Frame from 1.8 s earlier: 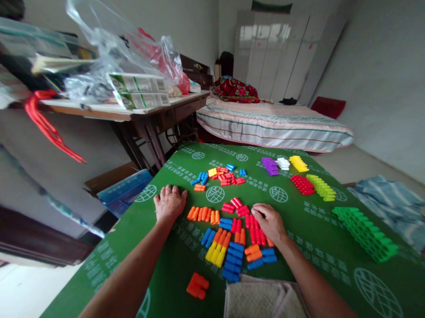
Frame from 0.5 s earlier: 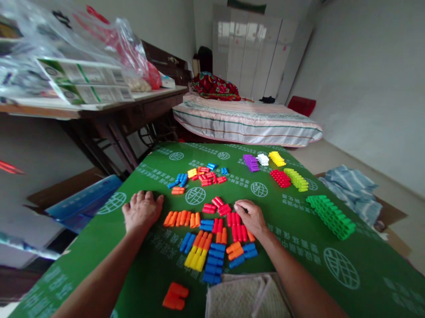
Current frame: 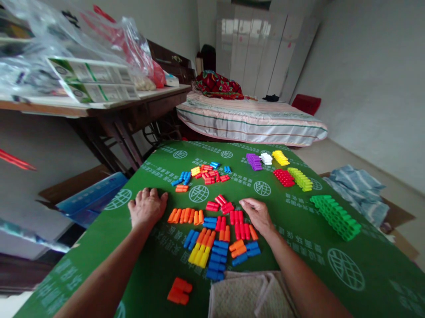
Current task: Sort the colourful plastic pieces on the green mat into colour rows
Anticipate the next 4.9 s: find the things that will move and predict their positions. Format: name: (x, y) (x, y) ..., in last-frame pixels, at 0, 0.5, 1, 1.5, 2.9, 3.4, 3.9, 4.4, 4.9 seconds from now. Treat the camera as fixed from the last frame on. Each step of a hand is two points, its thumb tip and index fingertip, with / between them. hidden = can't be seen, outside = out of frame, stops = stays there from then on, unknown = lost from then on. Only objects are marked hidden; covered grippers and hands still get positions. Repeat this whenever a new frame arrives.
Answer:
blue plastic piece: (253, 249) (253, 249) (253, 249) (253, 249) (253, 249) (253, 249) (253, 249) (253, 247) (267, 243)
right hand: (242, 203)/(238, 204) (241, 204)/(238, 205) (242, 205)/(238, 207) (242, 206)/(238, 207) (241, 207)/(238, 209) (241, 207)/(238, 209) (241, 207)/(237, 208) (254, 245)/(251, 246) (272, 248)/(264, 244)

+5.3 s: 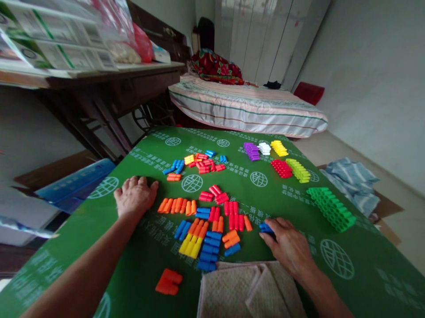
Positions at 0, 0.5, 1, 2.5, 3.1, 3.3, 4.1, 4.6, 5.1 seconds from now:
blue plastic piece: (266, 228) (266, 225) (263, 206) hidden (261, 174) (261, 174) (257, 169) stops
right hand: (266, 233)/(263, 226) (265, 228)/(262, 219) (260, 209)/(259, 202) (258, 174)/(265, 174) (258, 179)/(259, 173) (260, 179)/(259, 173) (254, 173)/(259, 169) (254, 172)/(259, 168) (252, 170)/(255, 166)

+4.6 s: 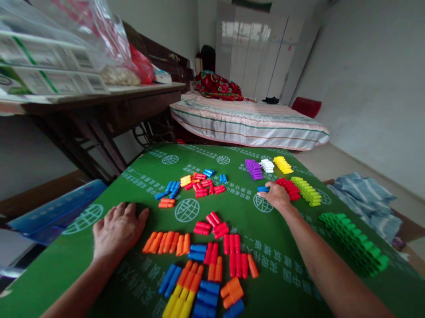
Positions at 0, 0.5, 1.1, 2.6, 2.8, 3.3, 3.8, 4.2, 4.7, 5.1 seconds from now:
blue plastic piece: (262, 189) (261, 190) (263, 194) (264, 198) (267, 207) (267, 206) (267, 206) (269, 204) (266, 194) (266, 195)
blue plastic piece: (209, 172) (209, 172) (209, 172) (209, 172) (209, 172) (262, 189) stops
right hand: (259, 193)/(265, 188) (257, 191)/(260, 186) (208, 179)/(200, 179) (264, 202)/(261, 196) (260, 209)/(258, 203) (260, 192)/(263, 184) (260, 190)/(264, 185) (265, 203)/(272, 197) (263, 197)/(269, 186) (264, 197)/(270, 188)

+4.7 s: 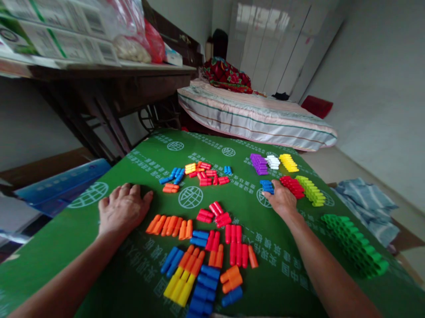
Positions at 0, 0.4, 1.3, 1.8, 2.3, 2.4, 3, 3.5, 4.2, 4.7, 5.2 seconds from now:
small blue plastic piece: (232, 297) (232, 297) (232, 306) (271, 213) (271, 211) (272, 208) (270, 194) (272, 197) stops
blue plastic piece: (199, 238) (199, 238) (199, 238) (199, 238) (199, 238) (199, 238) (199, 238) (199, 238) (196, 246) (193, 246) (192, 241)
right hand: (265, 192)/(272, 182) (267, 192)/(273, 184) (240, 315)/(234, 317) (271, 205)/(270, 213) (271, 213)/(271, 210) (271, 209)/(271, 207) (269, 198)/(272, 196) (264, 222)/(263, 222) (205, 248)/(201, 250) (205, 243)/(199, 248) (201, 243)/(197, 247)

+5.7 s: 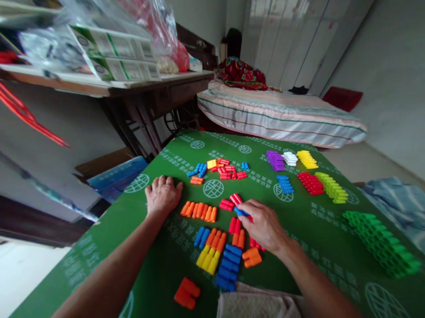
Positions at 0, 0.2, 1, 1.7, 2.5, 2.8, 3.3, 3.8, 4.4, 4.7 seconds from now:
blue plastic piece: (241, 211) (265, 210) (291, 208) (289, 190) (291, 197) stops
blue plastic piece: (233, 254) (233, 254) (233, 254) (233, 254) (233, 254) (233, 254) (233, 263) (234, 254) (249, 227) (279, 213)
right hand: (242, 215)/(236, 214) (265, 212)/(259, 208) (291, 213)/(288, 211) (287, 195)/(291, 197) (284, 202)/(284, 205) (255, 238)/(249, 241) (238, 259)/(230, 266) (241, 257)/(230, 251) (251, 235)/(248, 223) (274, 215)/(282, 213)

